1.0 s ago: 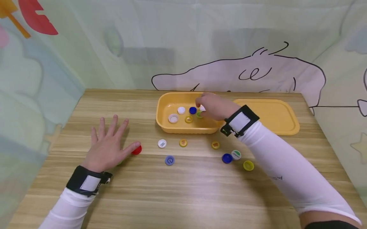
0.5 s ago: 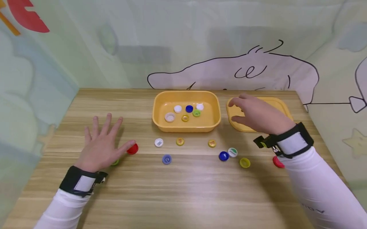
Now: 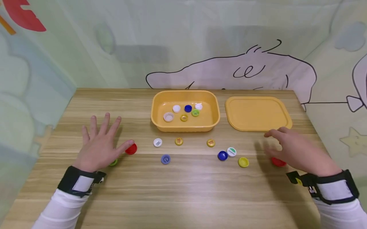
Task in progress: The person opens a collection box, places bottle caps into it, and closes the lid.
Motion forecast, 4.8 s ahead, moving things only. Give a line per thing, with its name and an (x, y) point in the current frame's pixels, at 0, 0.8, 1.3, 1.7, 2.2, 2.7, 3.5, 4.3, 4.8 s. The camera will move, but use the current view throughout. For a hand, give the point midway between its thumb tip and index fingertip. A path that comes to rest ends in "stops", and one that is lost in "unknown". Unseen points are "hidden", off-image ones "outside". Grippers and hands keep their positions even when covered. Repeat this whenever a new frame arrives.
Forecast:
red bottle cap: (279, 161) (278, 159) (263, 131) (232, 111) (208, 108) (207, 114) stops
right hand: (267, 145) (273, 160) (259, 135) (231, 117) (207, 112) (207, 112) (229, 113) (235, 141) (235, 145)

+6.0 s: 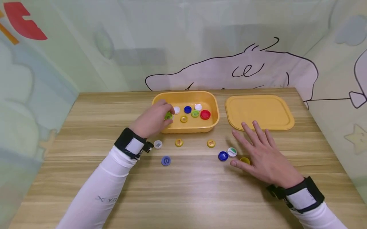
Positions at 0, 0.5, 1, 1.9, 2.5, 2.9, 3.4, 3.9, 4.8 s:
green bottle cap: (169, 115) (178, 118) (178, 125) stops
yellow bottle cap: (245, 162) (245, 162) (245, 162) (245, 162) (245, 162) (244, 161) (236, 137) (209, 116) (199, 122)
left hand: (178, 119) (186, 120) (180, 116) (136, 128) unknown
right hand: (236, 146) (237, 147) (238, 147) (259, 158) (243, 163) (241, 163) (234, 141) (208, 121) (199, 118)

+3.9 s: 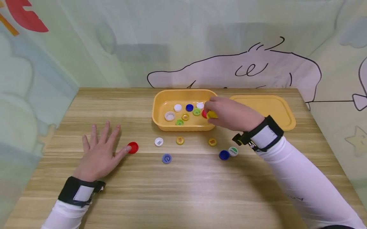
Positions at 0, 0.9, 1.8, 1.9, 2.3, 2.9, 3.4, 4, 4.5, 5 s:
yellow bottle cap: (212, 114) (201, 121) stops
red bottle cap: (132, 148) (132, 148) (132, 148) (132, 148) (132, 148) (132, 148) (132, 146) (147, 112) (168, 100) (169, 108)
right hand: (210, 119) (201, 116) (236, 123) (239, 125) (242, 134) (242, 145) stops

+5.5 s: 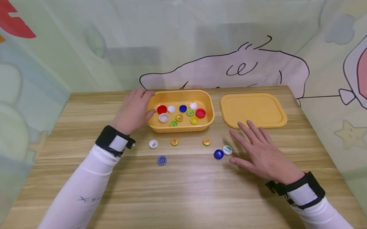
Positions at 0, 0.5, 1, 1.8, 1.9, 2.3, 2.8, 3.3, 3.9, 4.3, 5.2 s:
white bottle cap with green logo: (228, 150) (228, 150) (227, 150) (227, 149) (227, 145) (211, 122) (189, 116) (189, 124) stops
left hand: (159, 103) (146, 118) (142, 134) (139, 139) (139, 139) (137, 140) stops
right hand: (235, 145) (232, 150) (228, 151) (227, 150) (227, 146) (211, 126) (189, 118) (189, 117) (210, 134) (217, 148) (218, 156)

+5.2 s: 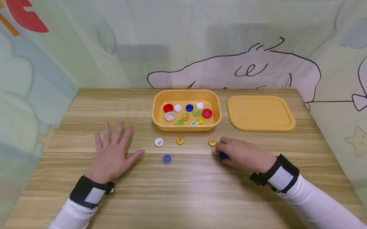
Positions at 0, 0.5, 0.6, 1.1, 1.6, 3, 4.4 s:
dark blue bottle cap: (224, 155) (218, 131) (215, 125) (197, 111) (199, 118) stops
right hand: (223, 157) (218, 137) (215, 131) (197, 116) (194, 117) (235, 129) unknown

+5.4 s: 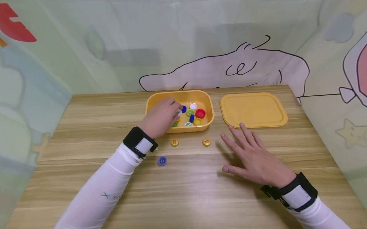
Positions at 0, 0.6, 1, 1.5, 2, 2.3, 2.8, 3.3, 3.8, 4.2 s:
white bottle cap with gray print: (179, 113) (185, 117) stops
light blue bottle cap: (162, 161) (162, 161) (162, 161) (162, 161) (162, 161) (162, 161) (160, 146) (159, 119) (160, 126) (160, 126)
left hand: (185, 115) (191, 115) (188, 113) (179, 132) (170, 159) (171, 163) (168, 148) (167, 121) stops

